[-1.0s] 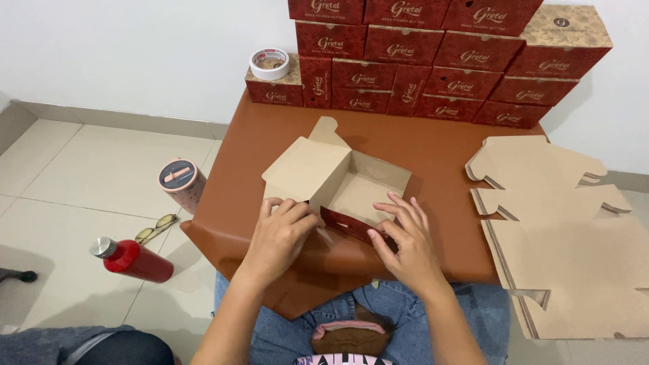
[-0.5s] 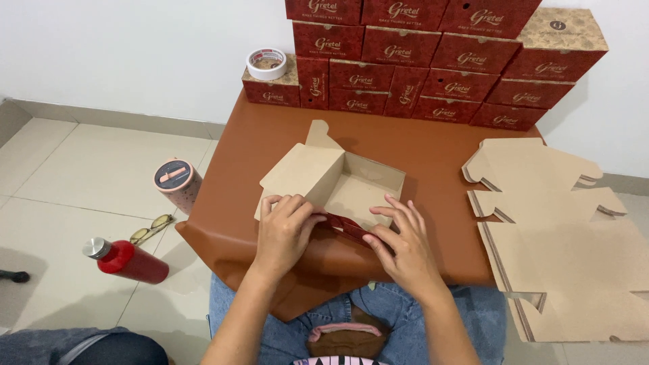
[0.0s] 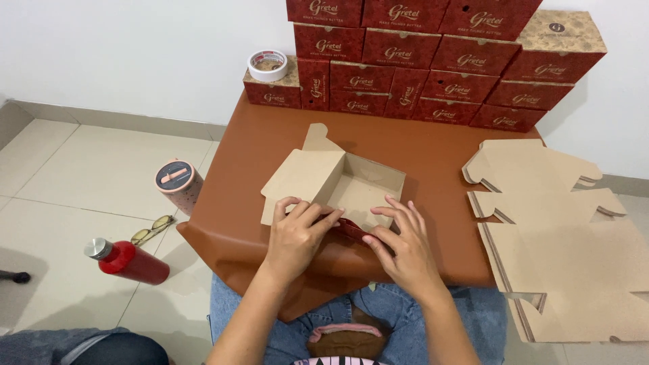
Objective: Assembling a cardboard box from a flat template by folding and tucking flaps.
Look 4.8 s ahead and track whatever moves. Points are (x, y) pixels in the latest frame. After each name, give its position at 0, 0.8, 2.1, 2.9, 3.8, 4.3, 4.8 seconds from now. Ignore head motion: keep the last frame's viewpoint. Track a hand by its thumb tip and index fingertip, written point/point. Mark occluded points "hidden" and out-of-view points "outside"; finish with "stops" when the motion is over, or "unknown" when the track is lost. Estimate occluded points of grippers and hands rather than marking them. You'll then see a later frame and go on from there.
red cardboard box with tan patterned lid: (347, 199) (363, 196) (368, 189) (374, 199) (374, 203) (373, 197) (371, 197)
left hand: (337, 218)/(341, 214) (350, 242)/(345, 201) (326, 134)/(334, 125) (350, 197)/(334, 148) (330, 193)/(348, 173) (337, 210)/(352, 194) (338, 218)/(350, 202)
right hand: (364, 237)/(371, 240) (406, 219)/(412, 189) (422, 123)/(403, 134) (397, 198)/(419, 154) (422, 199)/(412, 174) (405, 225)/(405, 194) (407, 221)/(395, 203)

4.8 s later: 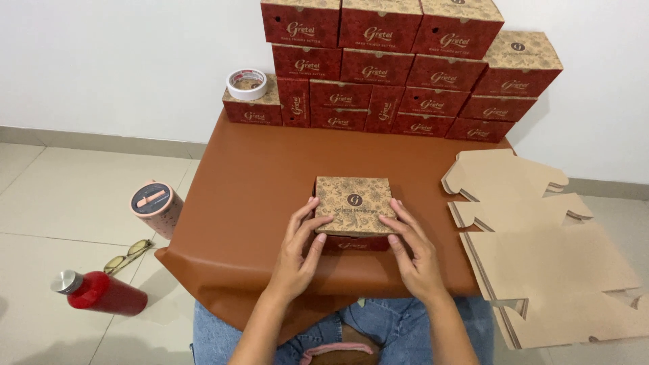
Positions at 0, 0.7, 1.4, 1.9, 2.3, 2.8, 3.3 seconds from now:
red cardboard box with tan patterned lid: (354, 213) (355, 211) (354, 204) (386, 195) (553, 104) (543, 30) (530, 19)
left hand: (323, 235)/(334, 219) (321, 236)/(328, 214) (326, 238)/(325, 202) (349, 230)/(350, 189) (501, 133)/(506, 84) (500, 61)/(508, 26) (487, 46)/(498, 14)
right hand: (391, 235)/(378, 217) (388, 240)/(379, 217) (382, 235)/(384, 202) (415, 236)/(421, 199) (581, 149)/(594, 104) (582, 54)/(590, 19) (562, 40)/(570, 6)

